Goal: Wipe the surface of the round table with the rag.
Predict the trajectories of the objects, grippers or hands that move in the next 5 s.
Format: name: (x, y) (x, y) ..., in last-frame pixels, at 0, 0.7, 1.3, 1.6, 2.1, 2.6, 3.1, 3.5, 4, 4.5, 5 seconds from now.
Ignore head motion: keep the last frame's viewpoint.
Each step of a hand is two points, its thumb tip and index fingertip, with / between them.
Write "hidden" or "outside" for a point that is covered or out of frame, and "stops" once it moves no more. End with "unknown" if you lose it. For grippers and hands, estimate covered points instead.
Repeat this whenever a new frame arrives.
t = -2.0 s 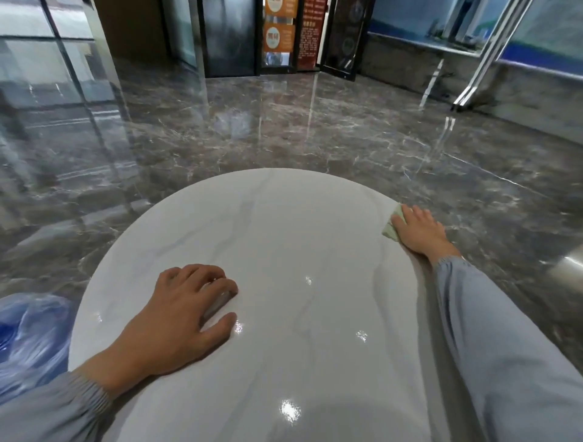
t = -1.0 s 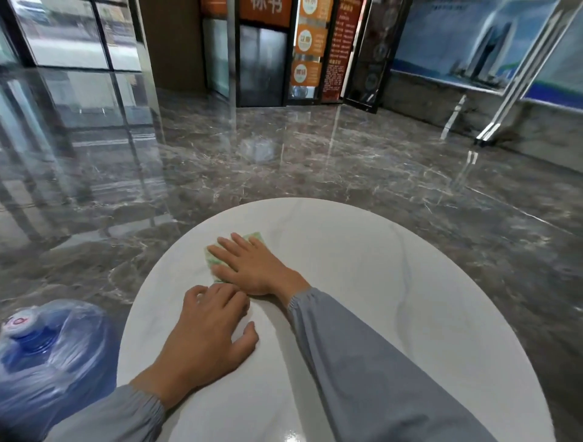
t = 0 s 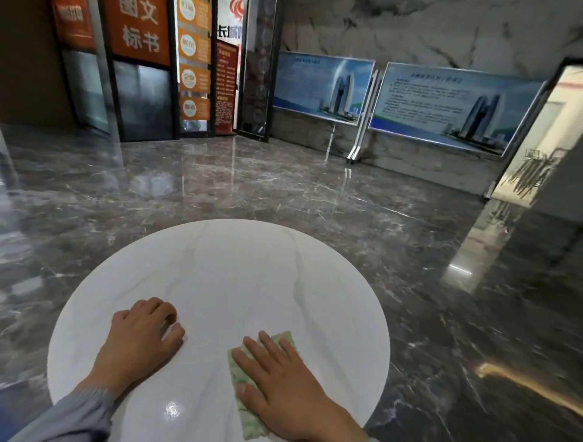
green wavy-striped rag: (266, 383) (224, 411) (264, 396) (332, 379) (234, 405) (317, 329) (319, 395) (271, 429) (320, 382) (329, 318) (217, 369)
left hand: (176, 328)/(170, 330) (186, 353)/(186, 353) (185, 364)/(185, 356) (186, 364)/(187, 355) (176, 357)/(181, 355) (178, 353)/(182, 355) (178, 357)/(182, 356) (177, 359)/(180, 357) (178, 357)/(182, 355) (174, 356)/(180, 353) (125, 341)/(128, 326)
right hand: (241, 381)/(235, 344) (194, 410)/(195, 364) (236, 396)/(238, 353) (311, 371)/(310, 336) (208, 410)/(207, 365) (296, 321)/(302, 298) (299, 390)/(294, 350) (244, 428)/(245, 377) (294, 373)/(299, 338) (310, 311)/(317, 293) (199, 372)/(193, 337)

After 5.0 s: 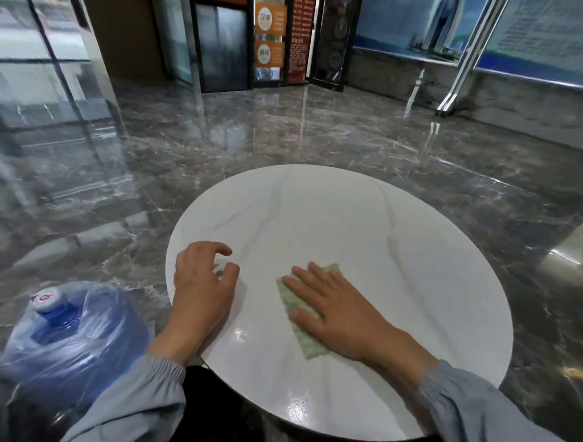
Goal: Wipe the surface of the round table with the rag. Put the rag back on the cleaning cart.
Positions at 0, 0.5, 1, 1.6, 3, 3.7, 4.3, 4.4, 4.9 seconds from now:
green wavy-striped rag: (312, 309) (275, 231) (290, 278) (205, 259) (392, 385) outside outside outside outside
left hand: (227, 267)/(229, 254) (200, 259)/(198, 250) (175, 251)/(185, 250) (148, 257)/(166, 251) (372, 337)/(354, 324) (568, 367)/(553, 369) outside outside outside
right hand: (296, 309)/(287, 274) (254, 228)/(254, 209) (273, 277)/(263, 252) (184, 264)/(175, 243) (428, 321)/(426, 326) outside outside outside outside

